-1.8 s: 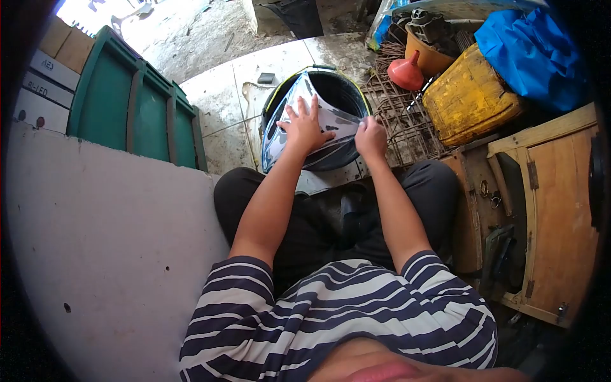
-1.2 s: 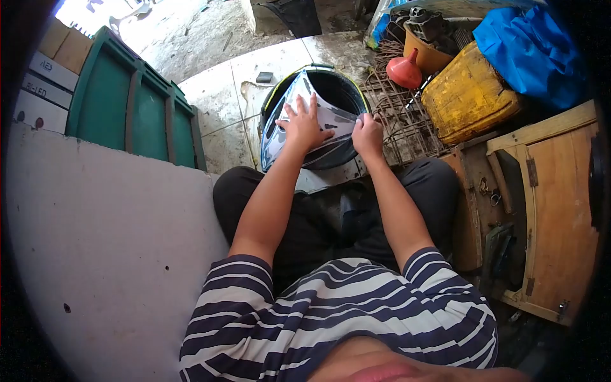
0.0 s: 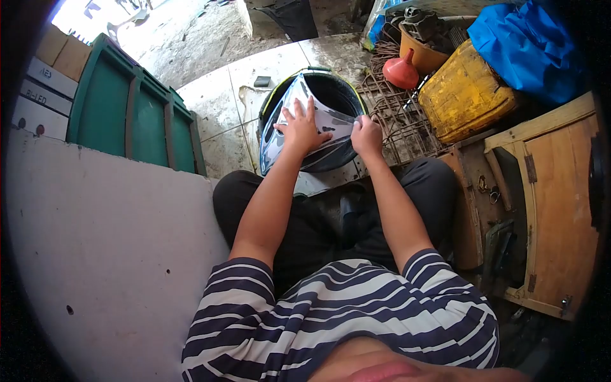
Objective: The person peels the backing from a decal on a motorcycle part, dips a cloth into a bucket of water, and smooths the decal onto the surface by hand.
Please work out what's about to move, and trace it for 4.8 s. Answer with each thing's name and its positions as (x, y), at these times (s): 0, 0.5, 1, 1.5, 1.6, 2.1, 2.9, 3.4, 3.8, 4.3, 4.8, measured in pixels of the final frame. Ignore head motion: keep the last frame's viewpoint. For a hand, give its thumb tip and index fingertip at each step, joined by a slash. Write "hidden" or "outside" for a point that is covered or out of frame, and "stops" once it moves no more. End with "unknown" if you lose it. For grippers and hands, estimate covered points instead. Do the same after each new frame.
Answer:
small grey cloth: (358, 120) (370, 122) (365, 123) (360, 122) (364, 123) (362, 123) (370, 122) (359, 122) (367, 124) (356, 126) (363, 124)
right hand: (356, 121)/(357, 121) (368, 122)/(371, 121) (365, 125)/(369, 126) (361, 122)/(362, 121) (364, 125)/(365, 124) (361, 124)/(363, 122) (369, 122)/(370, 123) (362, 122)/(363, 121) (369, 125)/(367, 121) (358, 125)/(358, 124) (363, 123)/(363, 121)

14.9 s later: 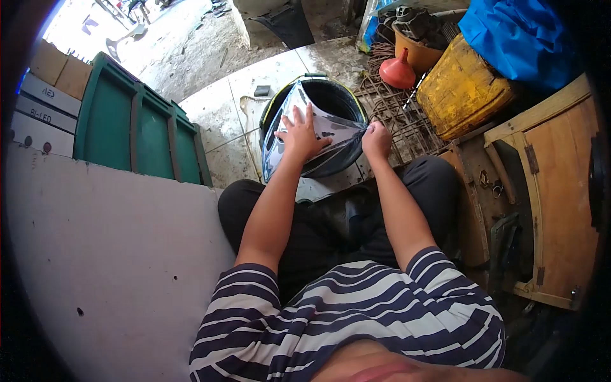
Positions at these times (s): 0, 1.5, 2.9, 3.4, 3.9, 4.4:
small grey cloth: (370, 127) (371, 124) (362, 128) (356, 127) (366, 125) (363, 126)
right hand: (368, 125)/(368, 127) (371, 124)/(372, 127) (363, 127)/(363, 125) (355, 126)/(355, 125) (364, 125)/(364, 125) (363, 125)/(363, 125)

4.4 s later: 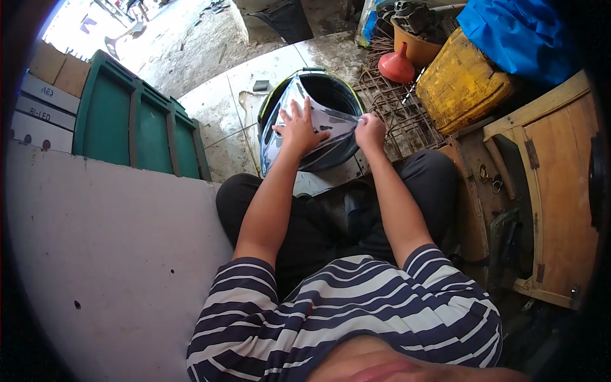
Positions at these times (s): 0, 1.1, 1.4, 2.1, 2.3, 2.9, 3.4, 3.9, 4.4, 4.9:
small grey cloth: (362, 119) (362, 120) (363, 122) (355, 122) (355, 122) (349, 119) (338, 124) (321, 134) (331, 133) (348, 125)
right hand: (361, 118)/(361, 119) (360, 121)/(361, 119) (362, 121)/(363, 121) (359, 120)/(358, 120) (355, 120)/(355, 120) (346, 124)/(348, 118) (338, 124)/(337, 119) (323, 139)/(320, 139) (332, 137)/(330, 132) (344, 124)/(345, 124)

